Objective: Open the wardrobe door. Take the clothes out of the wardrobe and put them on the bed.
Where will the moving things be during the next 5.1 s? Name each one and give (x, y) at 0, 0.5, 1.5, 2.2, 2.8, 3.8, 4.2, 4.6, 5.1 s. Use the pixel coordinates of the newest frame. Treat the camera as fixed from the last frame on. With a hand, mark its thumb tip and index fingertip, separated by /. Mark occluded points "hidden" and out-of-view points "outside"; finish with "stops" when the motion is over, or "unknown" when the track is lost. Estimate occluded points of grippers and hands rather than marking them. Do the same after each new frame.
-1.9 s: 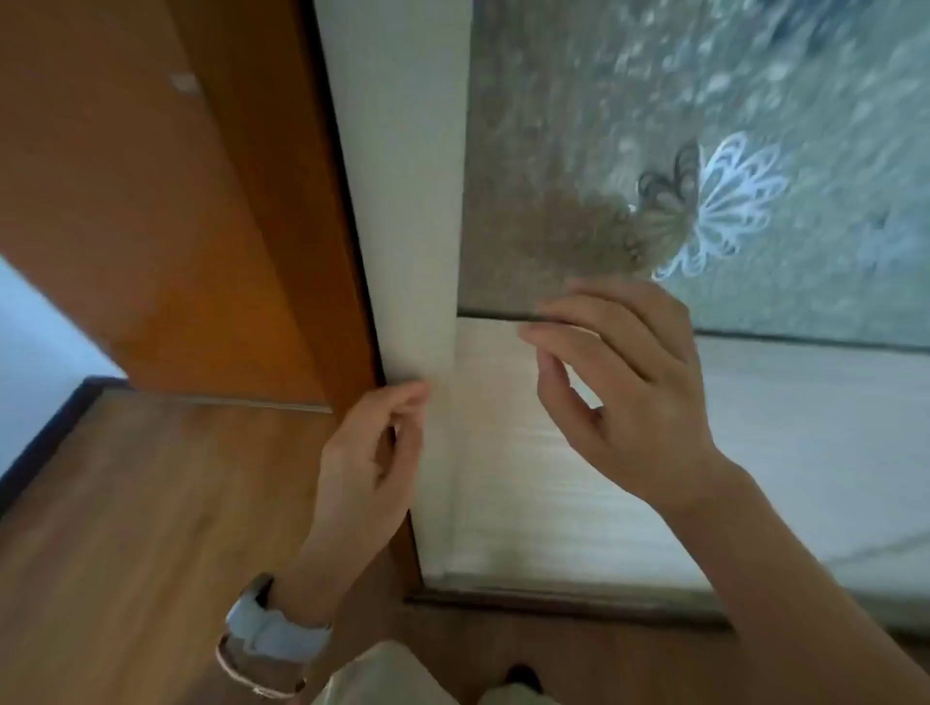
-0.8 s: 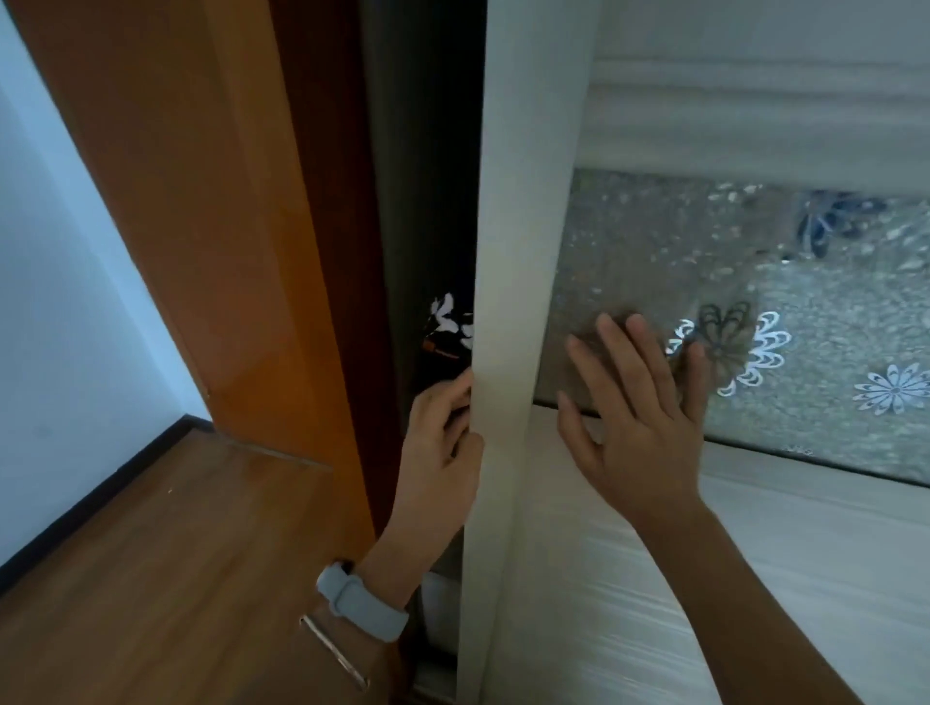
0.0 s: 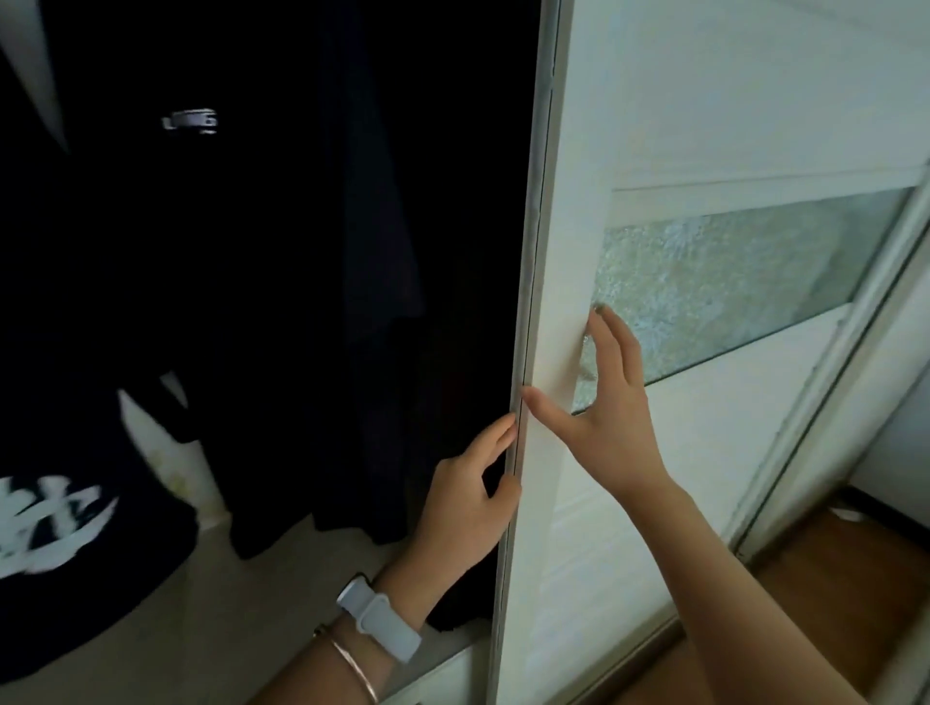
white sliding wardrobe door with glass strip: (727, 298) (818, 254) (735, 254) hidden hidden hidden hidden hidden hidden
black Li-Ning T-shirt on blue hanger: (225, 276) (225, 276) (225, 276) (230, 219) (232, 201) (11, 662) outside hidden hidden
navy shorts with white print on purple hanger: (65, 392) (65, 392) (65, 392) outside outside outside hidden hidden hidden
left hand: (514, 470)/(516, 403) (652, 418)/(651, 359) (462, 238)/(480, 223) outside outside outside unknown
right hand: (522, 389)/(585, 304) (652, 339)/(704, 273) (551, 209)/(538, 204) outside outside outside unknown

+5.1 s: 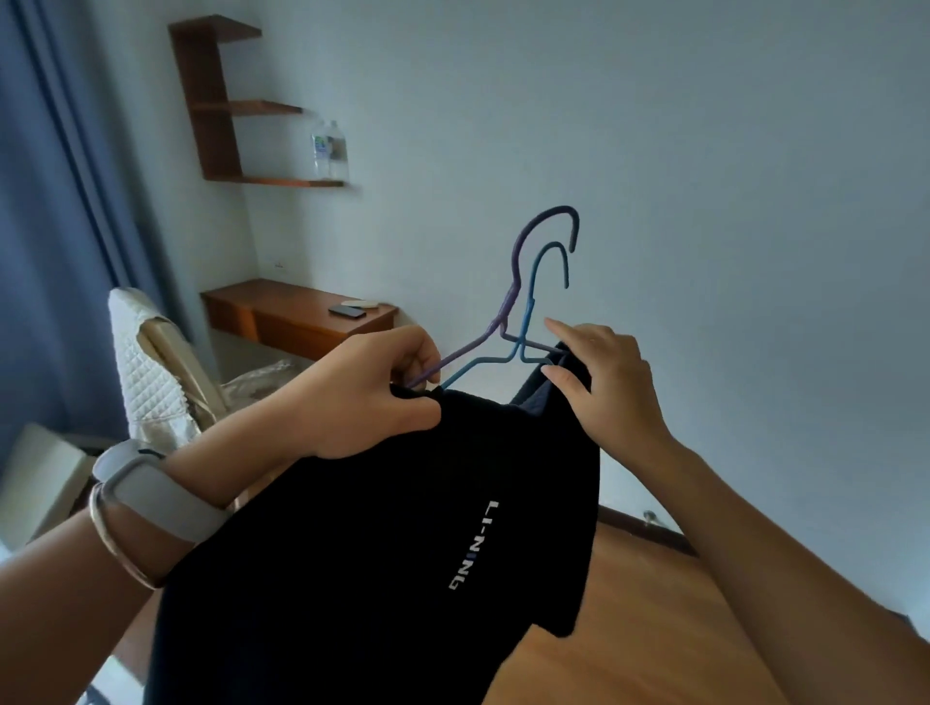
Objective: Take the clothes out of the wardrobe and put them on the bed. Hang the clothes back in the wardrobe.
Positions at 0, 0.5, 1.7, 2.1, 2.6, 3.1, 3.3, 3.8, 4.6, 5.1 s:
black Li-Ning T-shirt on blue hanger: (407, 574) (472, 412) (145, 347) (90, 342) outside outside outside outside outside outside
navy shorts with white print on purple hanger: (196, 618) (375, 420) hidden hidden outside outside outside outside outside outside
left hand: (441, 408)/(436, 385) (451, 299)/(450, 289) (105, 261)/(102, 254) (30, 256)/outside outside outside outside outside outside unknown
right hand: (549, 363)/(546, 320) (506, 269)/(495, 250) (120, 237)/(94, 235) (7, 238)/outside outside outside outside outside outside (60, 516)/(72, 509)

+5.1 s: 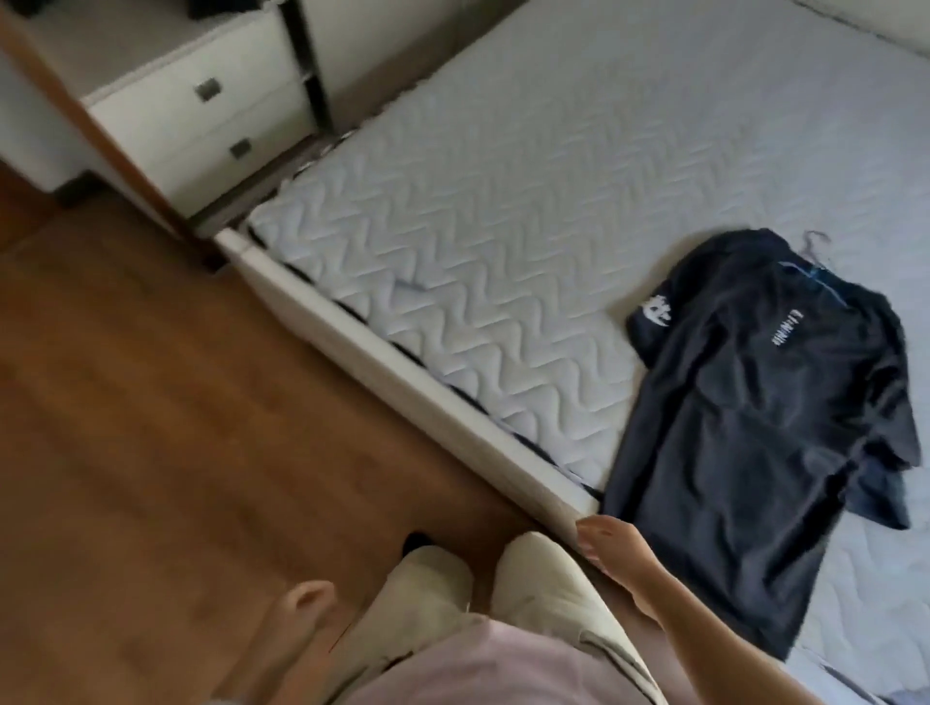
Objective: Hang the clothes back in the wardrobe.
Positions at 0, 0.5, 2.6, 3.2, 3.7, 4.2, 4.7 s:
right hand: (582, 538)/(572, 547) (371, 416)/(369, 425) outside outside outside outside outside

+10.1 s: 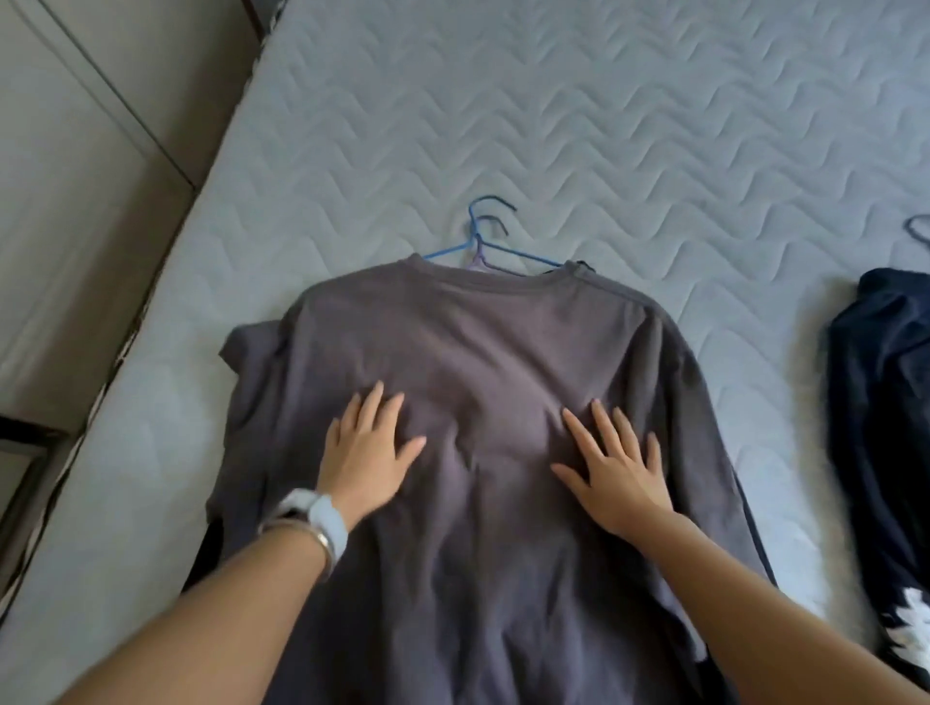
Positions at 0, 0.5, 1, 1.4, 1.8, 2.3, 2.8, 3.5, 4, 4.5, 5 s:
black Li-Ning T-shirt on blue hanger: (908, 451) (908, 451) (908, 451) (908, 451) (908, 451) (908, 451) (908, 451) (908, 451) (908, 451) (908, 451) (902, 575)
grey T-shirt on blue hanger: (487, 480) (476, 527) (456, 572) (460, 554) (439, 596) (426, 553) stops
left hand: (418, 432)/(394, 387) (387, 644)/(375, 589) outside outside outside unknown
right hand: (553, 454)/(566, 400) (616, 583)/(601, 530) outside outside outside unknown

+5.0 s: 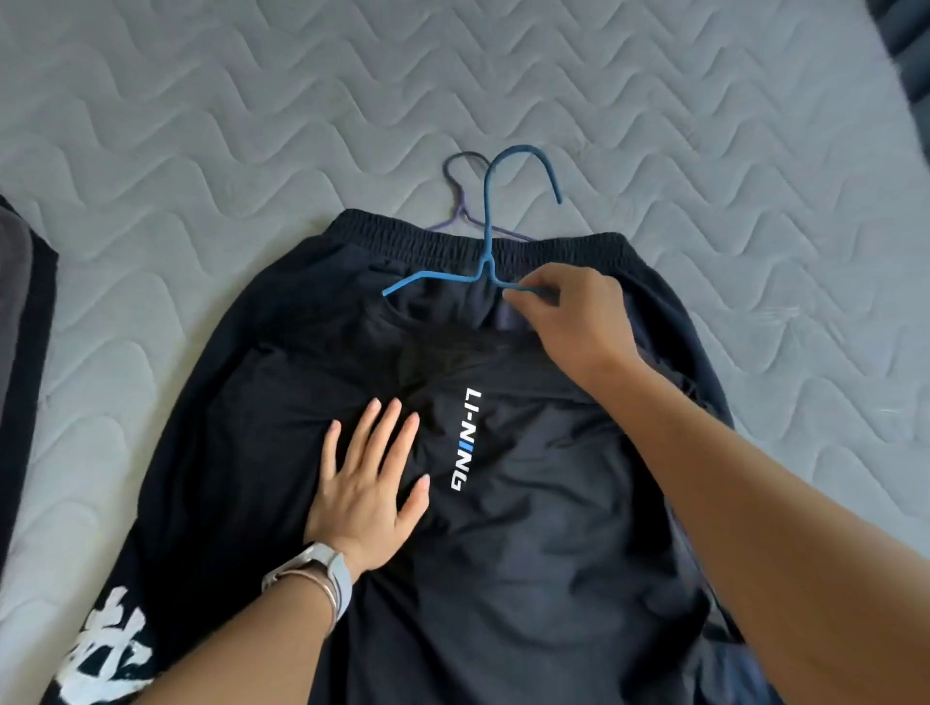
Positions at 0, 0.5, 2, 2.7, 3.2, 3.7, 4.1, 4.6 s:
black Li-Ning T-shirt on blue hanger: (487, 538) outside hidden hidden hidden hidden hidden hidden

